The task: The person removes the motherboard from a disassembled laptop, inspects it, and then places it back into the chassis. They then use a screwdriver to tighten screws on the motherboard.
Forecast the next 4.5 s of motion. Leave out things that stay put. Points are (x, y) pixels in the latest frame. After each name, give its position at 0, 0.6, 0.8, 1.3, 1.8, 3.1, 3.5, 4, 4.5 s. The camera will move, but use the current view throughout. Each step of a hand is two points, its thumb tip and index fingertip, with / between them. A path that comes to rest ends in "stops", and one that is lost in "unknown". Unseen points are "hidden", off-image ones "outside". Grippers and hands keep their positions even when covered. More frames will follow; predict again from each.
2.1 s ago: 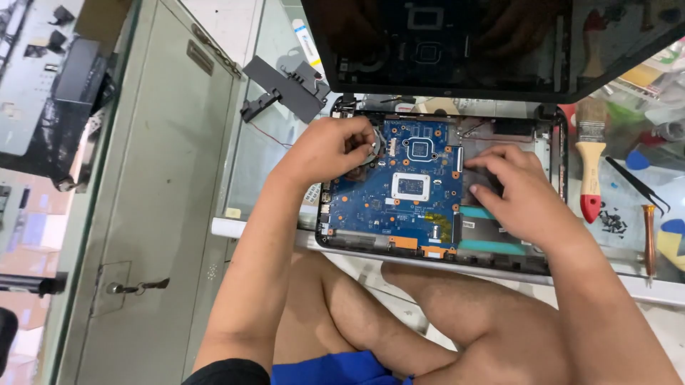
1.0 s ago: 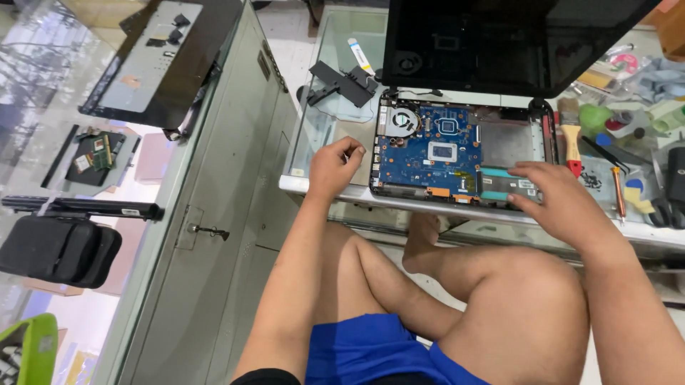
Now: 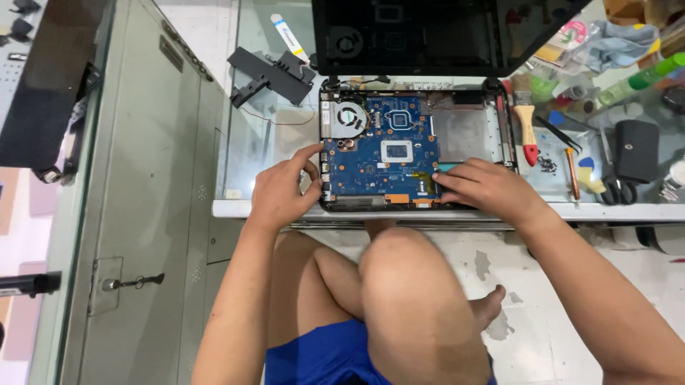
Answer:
left hand: (318, 184)/(322, 148) (290, 191)/(303, 154) (287, 194)/(300, 158) (282, 202)/(298, 158) (281, 197)/(297, 162) (325, 204)/(322, 205) (325, 205)/(323, 204) (321, 208)/(310, 184) (310, 215)/(283, 183)
right hand: (440, 197)/(436, 177) (439, 208)/(426, 183) (434, 197)/(418, 177) (433, 208)/(417, 187) (435, 208)/(420, 192) (421, 208)/(416, 198) (422, 206)/(406, 191) (423, 205)/(411, 193) (419, 204)/(410, 187)

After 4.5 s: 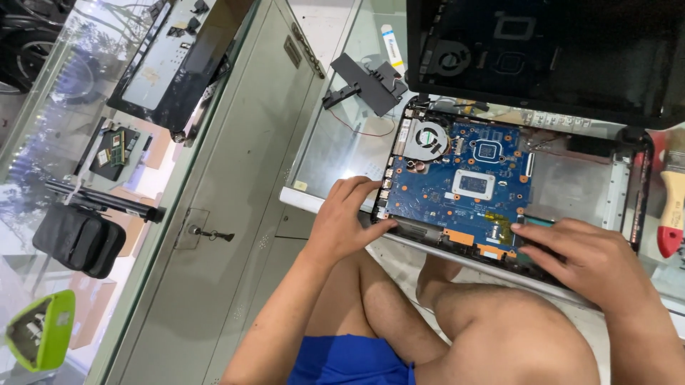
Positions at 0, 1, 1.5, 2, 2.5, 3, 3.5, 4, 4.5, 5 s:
silver laptop cooling fan: (427, 139) (427, 139) (427, 139) (427, 139) (427, 139) (426, 141) (431, 142) (432, 142) (381, 144) (351, 179)
left hand: (396, 223)/(380, 184) (389, 218)/(379, 190) (391, 218)/(378, 194) (390, 219)/(376, 195) (385, 172)/(389, 156) (420, 161)/(413, 125) (422, 163)/(413, 128) (420, 160)/(409, 128) (360, 146)/(371, 128) (329, 182)/(341, 163)
right hand: (524, 249)/(518, 227) (520, 253)/(513, 229) (521, 254)/(515, 229) (520, 253)/(512, 229) (522, 255)/(512, 233) (514, 255)/(503, 233) (511, 253)/(502, 233) (511, 252)/(495, 230) (520, 248)/(504, 232) (517, 246)/(519, 233)

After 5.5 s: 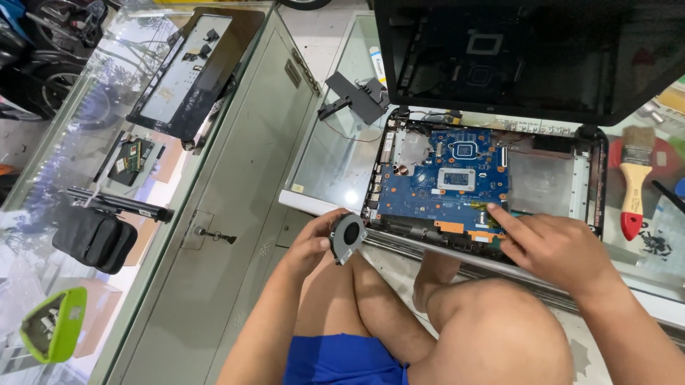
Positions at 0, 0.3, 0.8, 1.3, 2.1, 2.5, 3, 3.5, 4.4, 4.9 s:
blue laptop motherboard: (449, 178) (445, 172) (435, 143) (473, 104) (468, 98) (469, 88) (472, 90) (474, 90) (468, 88) (468, 95)
silver laptop cooling fan: (348, 235) (354, 237) (360, 237) (368, 238) (417, 157) (416, 151) hidden hidden hidden hidden
left hand: (330, 242)/(355, 224) (342, 245)/(360, 226) (354, 246)/(367, 220) (356, 250)/(372, 222) (413, 177)/(396, 148) (408, 168)/(396, 148) (430, 151)/(426, 154) (424, 150)/(426, 150) (430, 121)/(434, 118) (434, 120)/(438, 117)
right hand: (505, 234)/(492, 207) (495, 226)/(485, 201) (476, 164)/(494, 148) (531, 90)/(536, 117) (531, 92)/(532, 104) (531, 89)/(534, 103) (534, 91)/(537, 105) (535, 91)/(536, 108) (535, 94)/(531, 113) (521, 109)/(524, 112)

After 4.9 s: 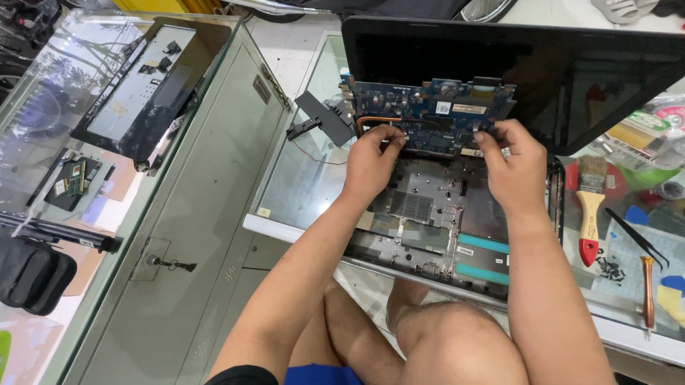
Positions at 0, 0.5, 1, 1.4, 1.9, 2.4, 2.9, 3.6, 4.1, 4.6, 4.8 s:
silver laptop cooling fan: hidden hidden (376, 171) (370, 177) (380, 177) (389, 178) (397, 178) stops
left hand: (400, 138)/(404, 135) (397, 147)/(400, 147) (378, 150)/(382, 149) (355, 151)/(358, 154) (401, 146)/(405, 146) (404, 148)/(404, 153) (403, 151)/(405, 150) (403, 154)/(406, 152) (402, 157)/(407, 151) (402, 156)/(400, 148) (399, 157)/(398, 149)

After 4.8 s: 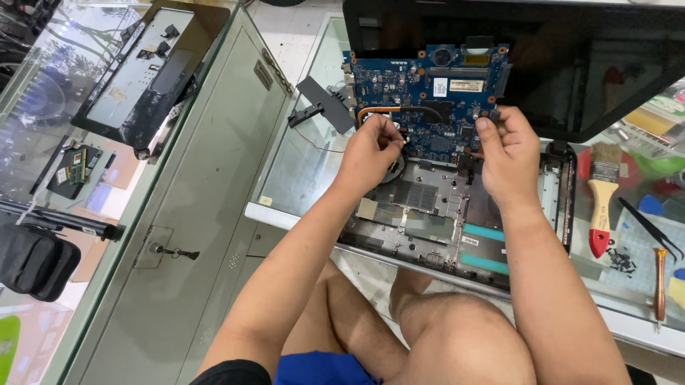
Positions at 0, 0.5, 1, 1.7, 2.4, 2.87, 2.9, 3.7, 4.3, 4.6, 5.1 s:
blue laptop motherboard: (429, 102) (429, 102) (427, 103) (428, 101) (431, 106) (431, 107) (432, 107) (434, 108) (410, 139) (399, 160) (406, 181)
silver laptop cooling fan: (393, 167) hidden hidden (387, 158) (386, 158) (386, 160) (384, 158) stops
left hand: (397, 145)/(395, 137) (395, 141)/(389, 142) (396, 143)/(390, 144) (380, 147)/(388, 134) (384, 146)/(392, 133) (375, 147)/(386, 137) (371, 148)/(382, 137) (387, 184)/(376, 158) (374, 166)/(378, 163) (372, 173)/(383, 177) (282, 205)/(289, 216)
right hand: (483, 115)/(477, 116) (483, 116)/(477, 117) (483, 117)/(477, 118) (486, 120)/(481, 119) (470, 131)/(471, 117) (471, 132)/(472, 118) (472, 132)/(473, 118) (468, 136)/(474, 115) (460, 149)/(463, 151) (476, 166)/(445, 153) (470, 183)/(442, 177)

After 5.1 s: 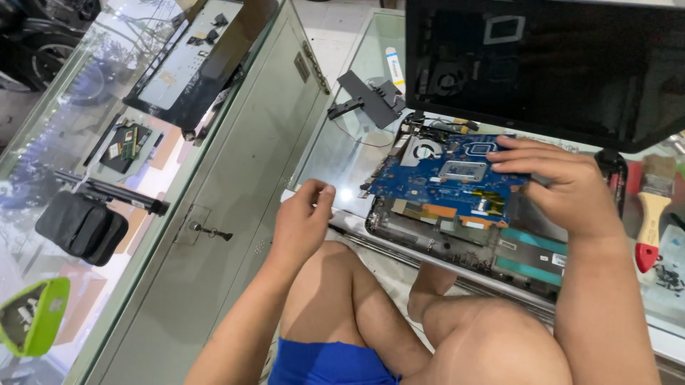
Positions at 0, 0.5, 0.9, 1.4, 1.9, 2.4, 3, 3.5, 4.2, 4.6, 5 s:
blue laptop motherboard: (455, 174) (448, 187) (446, 188) (443, 186) (441, 184) (445, 184) (450, 182) (450, 183) (455, 186) stops
left hand: (328, 189)/(332, 201) (370, 214)/(370, 194) (372, 221)/(374, 192) (374, 217)/(375, 186) (374, 212)/(372, 191) (377, 212)/(375, 186) (384, 212)/(380, 186) (386, 213)/(380, 183) (375, 202)/(376, 179) (370, 168)/(382, 161) (386, 166)/(395, 150)
right hand: (524, 180)/(495, 171) (528, 204)/(480, 167) (508, 211)/(480, 162) (504, 216)/(486, 159) (499, 215)/(512, 156) (506, 205)/(509, 165) (507, 181)/(519, 163) (508, 173)/(513, 166) (506, 187)/(524, 170) (501, 204)/(502, 182) (501, 198)/(499, 184)

